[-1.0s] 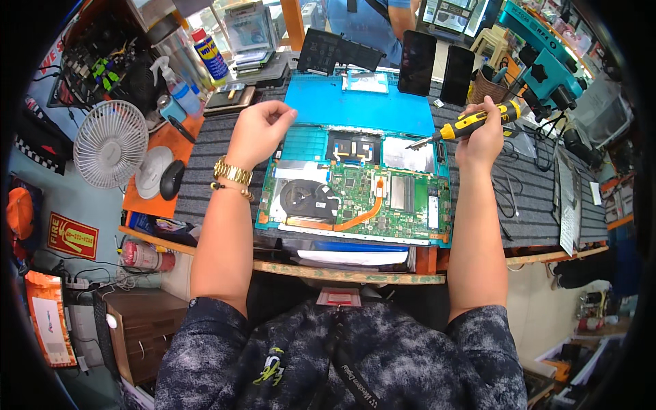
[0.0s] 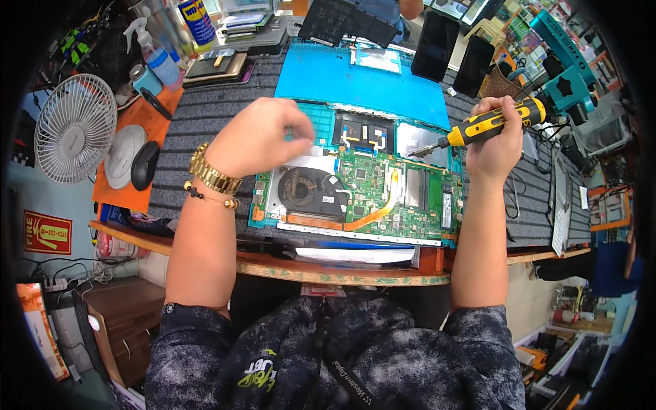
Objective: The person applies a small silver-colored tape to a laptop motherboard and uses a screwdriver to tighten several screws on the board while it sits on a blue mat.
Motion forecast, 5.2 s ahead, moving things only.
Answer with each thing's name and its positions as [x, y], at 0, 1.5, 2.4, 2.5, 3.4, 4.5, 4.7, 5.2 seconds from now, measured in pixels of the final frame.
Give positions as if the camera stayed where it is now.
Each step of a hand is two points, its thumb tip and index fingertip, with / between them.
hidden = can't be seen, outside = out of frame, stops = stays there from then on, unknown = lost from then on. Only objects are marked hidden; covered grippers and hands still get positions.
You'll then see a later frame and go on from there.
yellow and black electric screwdriver: [486, 126] [180, 154] [134, 183] [134, 183] [139, 179] [510, 114] [501, 139] [490, 156]
left hand: [307, 144]/[306, 137] [276, 143]/[264, 147] [276, 138]/[270, 143] [275, 138]/[270, 143] [274, 140]/[267, 145] [277, 96]/[271, 111] [276, 85]/[268, 93] [324, 59]/[322, 57]
right hand: [506, 101]/[499, 99] [249, 86]/[267, 79] [218, 119]/[233, 101] [218, 119]/[233, 101] [222, 115]/[237, 99] [517, 63]/[506, 81] [489, 106]/[495, 120] [465, 139]/[475, 135]

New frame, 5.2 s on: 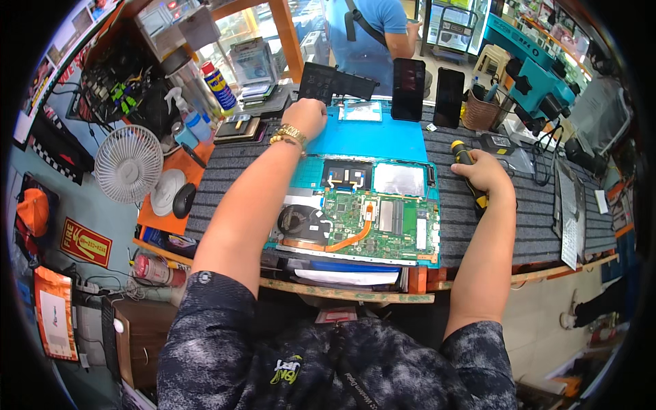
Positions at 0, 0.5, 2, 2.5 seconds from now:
yellow and black electric screwdriver: [470, 178] [494, 164] [464, 215] [464, 215]
left hand: [323, 117]/[322, 116] [298, 116]/[286, 118] [280, 176]/[275, 185] [276, 175]/[274, 183]
right hand: [452, 169]/[465, 164] [483, 176]/[489, 161] [294, 188]/[287, 185] [285, 189]/[292, 185]

